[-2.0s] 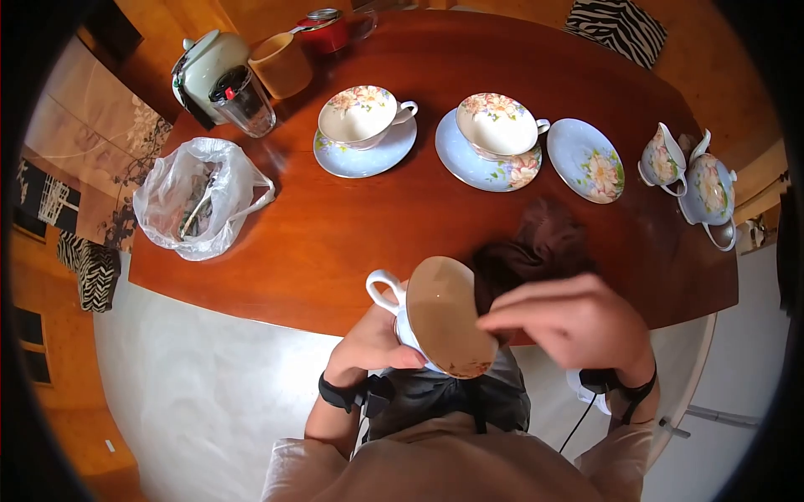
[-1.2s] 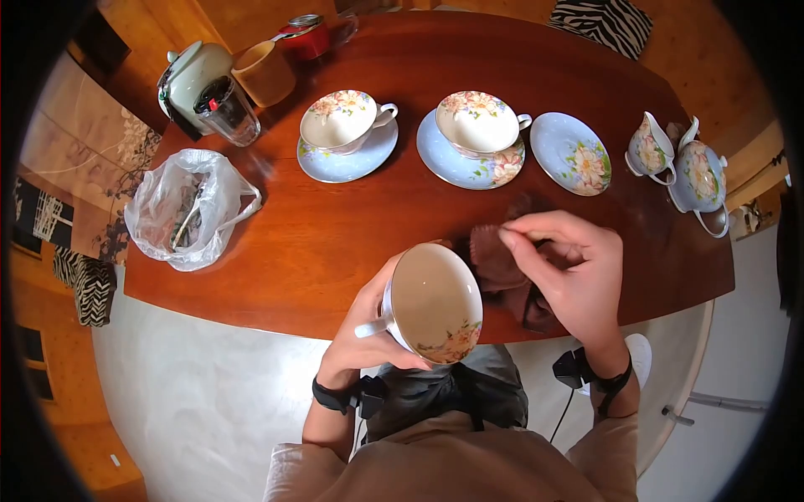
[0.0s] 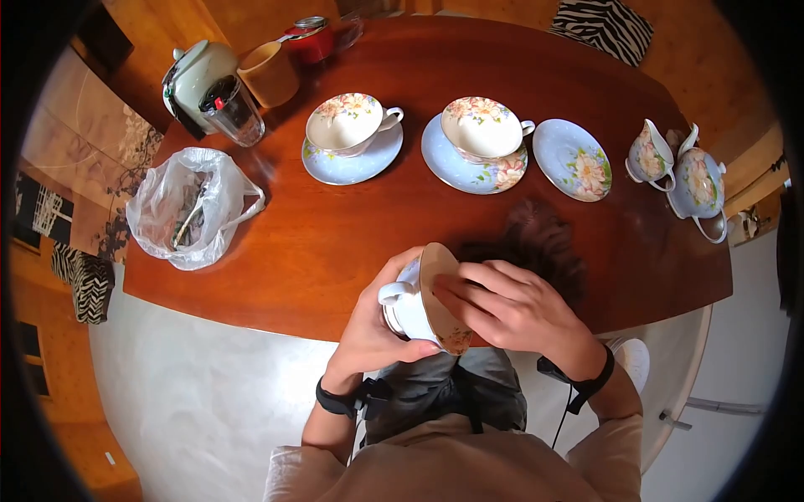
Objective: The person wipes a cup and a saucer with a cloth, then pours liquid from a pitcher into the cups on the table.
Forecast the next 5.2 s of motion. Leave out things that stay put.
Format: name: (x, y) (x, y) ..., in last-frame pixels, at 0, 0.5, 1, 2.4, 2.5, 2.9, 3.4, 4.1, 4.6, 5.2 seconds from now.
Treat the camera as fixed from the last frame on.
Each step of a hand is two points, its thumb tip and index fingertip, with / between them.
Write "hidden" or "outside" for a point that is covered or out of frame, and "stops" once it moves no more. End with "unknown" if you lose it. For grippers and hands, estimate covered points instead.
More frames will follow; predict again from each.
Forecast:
blue floral teacup: (426, 299) (429, 302) (429, 301) (440, 309) (440, 307) (435, 307) (437, 302) (435, 298) (441, 306) (431, 301)
brown cloth: (534, 247) (537, 243) (528, 247) (530, 249) (521, 249) (534, 251) (526, 277) (527, 253) (545, 247) (525, 249)
left hand: (445, 354)/(426, 249) (434, 354)/(423, 254) (434, 355)/(425, 255) (450, 370)/(438, 253) (451, 369)/(436, 253) (448, 368)/(430, 256) (450, 359)/(422, 252) (448, 352)/(421, 258) (448, 363)/(421, 259) (445, 367)/(402, 248)
right hand: (475, 312)/(460, 294) (475, 289)/(458, 263) (483, 337)/(466, 327) (487, 340)/(475, 330) (500, 303)/(488, 291) (475, 331)/(455, 320) (522, 266)/(517, 249) (491, 338)/(482, 325) (476, 291)/(467, 271) (497, 307)/(497, 301)

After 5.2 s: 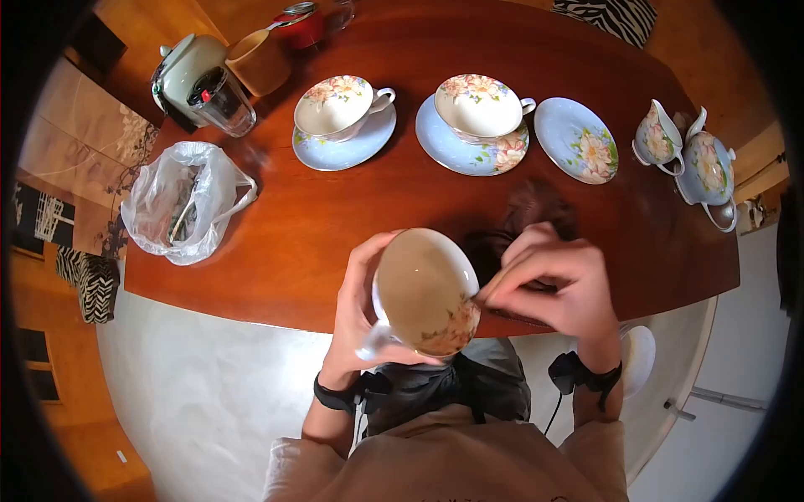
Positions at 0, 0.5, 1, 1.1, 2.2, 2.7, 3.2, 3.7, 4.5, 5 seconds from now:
blue floral teacup: (425, 292) (348, 288) (346, 271) (351, 271) (392, 254) (393, 262) (379, 243) (404, 248) (405, 269) (390, 261)
brown cloth: (525, 236) (508, 260) (508, 249) (509, 250) (506, 252) (524, 249) (517, 253) (529, 249) (511, 251) (523, 247)
left hand: (440, 362)/(393, 236) (275, 282)/(369, 233) (260, 269)/(377, 220) (268, 272)/(374, 219) (367, 282)/(390, 215) (349, 282)/(399, 225) (312, 275)/(370, 224) (386, 298)/(385, 218) (402, 311)/(405, 234) (347, 297)/(390, 239)
right hand: (495, 298)/(495, 292) (539, 270)/(538, 245) (512, 303)/(511, 280) (516, 295)/(517, 277) (430, 325)/(412, 281) (459, 300)/(452, 233) (441, 326)/(439, 271) (458, 306)/(467, 248) (429, 327)/(414, 298) (445, 320)/(447, 259)

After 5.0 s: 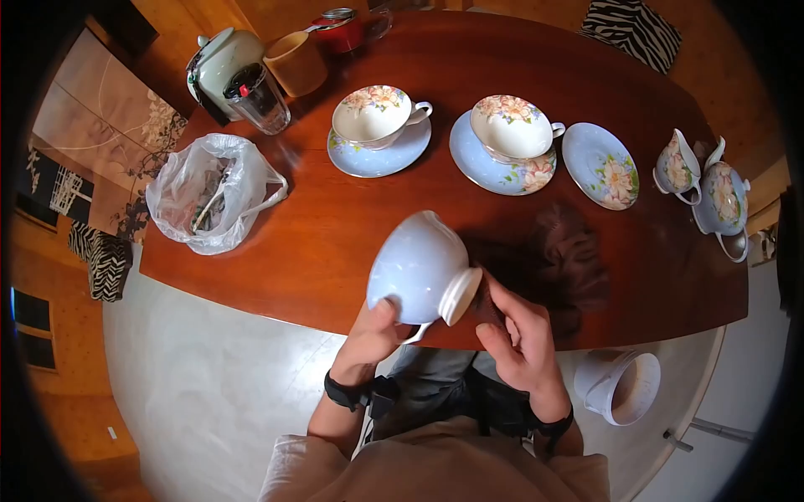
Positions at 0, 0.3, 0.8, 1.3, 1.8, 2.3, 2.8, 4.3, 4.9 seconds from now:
blue floral teacup: (420, 270) (395, 254) (402, 263) (394, 263) (400, 264) (406, 268) (387, 259) (411, 275) (434, 271)
brown cloth: (546, 266) (538, 273) (532, 276) (535, 276) (534, 277) (541, 274) (537, 276) (531, 283) (532, 281)
left hand: (378, 301)/(418, 248) (348, 269)/(401, 240) (385, 285)/(390, 217) (350, 277)/(404, 231) (334, 261)/(415, 228) (361, 281)/(421, 240) (341, 272)/(404, 223) (460, 348)/(367, 220) (469, 336)/(385, 226)
right hand: (468, 330)/(474, 272) (444, 359)/(443, 304) (438, 357)/(435, 312) (457, 355)/(447, 320) (443, 374)/(443, 314) (447, 359)/(462, 280) (436, 347)/(437, 305) (433, 377)/(457, 294) (505, 374)/(508, 312)

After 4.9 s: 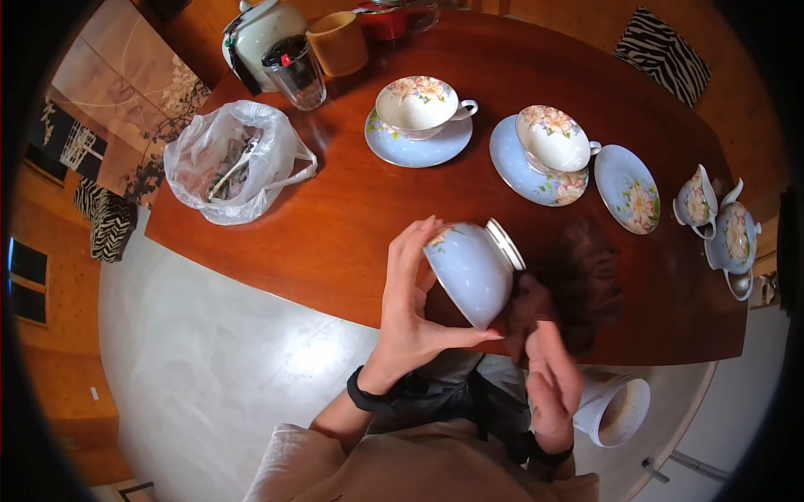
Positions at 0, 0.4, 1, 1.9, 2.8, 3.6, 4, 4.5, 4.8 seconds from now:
blue floral teacup: (472, 270) (477, 277) (465, 259) (473, 281) (503, 307) (443, 280) (433, 277) (354, 249) (382, 217)
brown cloth: (563, 291) (566, 281) (567, 278) (568, 256) (577, 268) (575, 279) (584, 282) (599, 284) (600, 286)
left hand: (496, 339)/(429, 217) (501, 345)/(453, 228) (492, 328)/(430, 208) (493, 348)/(452, 228) (488, 354)/(500, 276) (467, 339)/(418, 215) (426, 328)/(425, 215) (350, 307)/(305, 208) (394, 261)/(334, 142)
right hand: (526, 379)/(536, 319) (495, 356)/(491, 309) (485, 353)/(492, 315) (463, 326)/(477, 255) (560, 309)/(543, 280) (529, 309)/(531, 294) (529, 309)/(532, 296) (530, 323)/(534, 297) (532, 324)/(532, 306)

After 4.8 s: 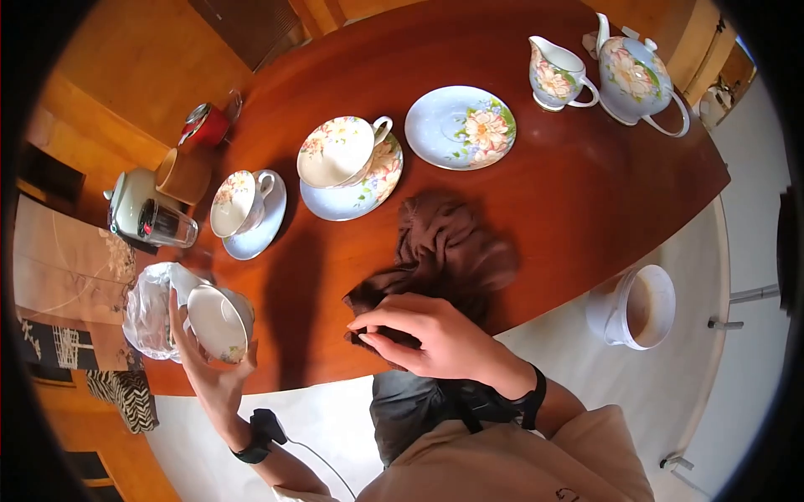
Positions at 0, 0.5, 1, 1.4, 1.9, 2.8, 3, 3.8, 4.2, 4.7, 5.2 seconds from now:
blue floral teacup: (221, 323) (228, 297) stops
brown cloth: (440, 261) (452, 254) (430, 271) (429, 272) (442, 270) (489, 292) (516, 259) (450, 267) (409, 221) (466, 253) (444, 281)
blue floral saucer: (460, 127) (460, 127) (460, 127) (460, 127) (463, 134) (407, 206) (419, 242) (421, 251) (417, 259) stops
left hand: (253, 344)/(174, 292) (246, 317)/(198, 269) (246, 318)/(206, 266) (399, 160)/(394, 116) (446, 106)/(429, 92) (331, 174)/(348, 182) (349, 206)/(370, 206) (363, 219)/(378, 231) (361, 216)/(385, 223) (357, 209)/(382, 224) (355, 213)/(379, 229)
right hand: (372, 341)/(360, 327) (374, 347)/(355, 323) (421, 346)/(407, 294) (424, 340)/(422, 313) (436, 339)/(444, 315) (521, 270)/(552, 265) (529, 211)/(564, 193) (443, 307)/(429, 296) (385, 240)/(378, 223) (457, 267)/(455, 252) (421, 316)/(410, 309)

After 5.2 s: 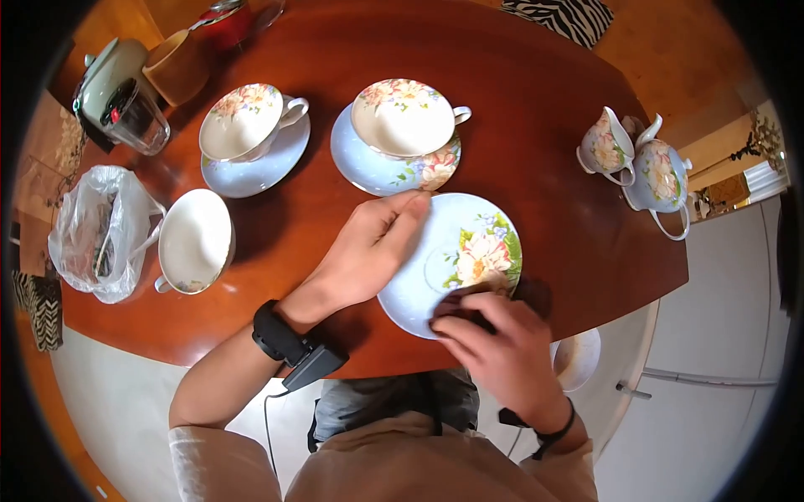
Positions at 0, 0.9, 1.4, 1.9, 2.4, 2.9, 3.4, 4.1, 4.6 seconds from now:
brown cloth: (487, 302) (475, 290) (463, 294) (517, 297) (484, 316) (513, 286) (441, 334) (538, 290) (489, 314)
left hand: (422, 200)/(427, 224) (404, 187)/(416, 230) (413, 192)/(427, 216) (423, 187)/(417, 237) (416, 186)/(419, 222) (414, 186)/(413, 230) (411, 185)/(402, 223) (415, 187)/(417, 218) (410, 188)/(414, 240)
right hand: (449, 330)/(446, 322) (456, 305)/(458, 292) (403, 312)/(400, 289) (503, 303)/(506, 287) (451, 348)/(448, 334) (499, 294)/(508, 278) (414, 363)/(405, 340) (525, 290)/(538, 271) (463, 354)/(454, 334)

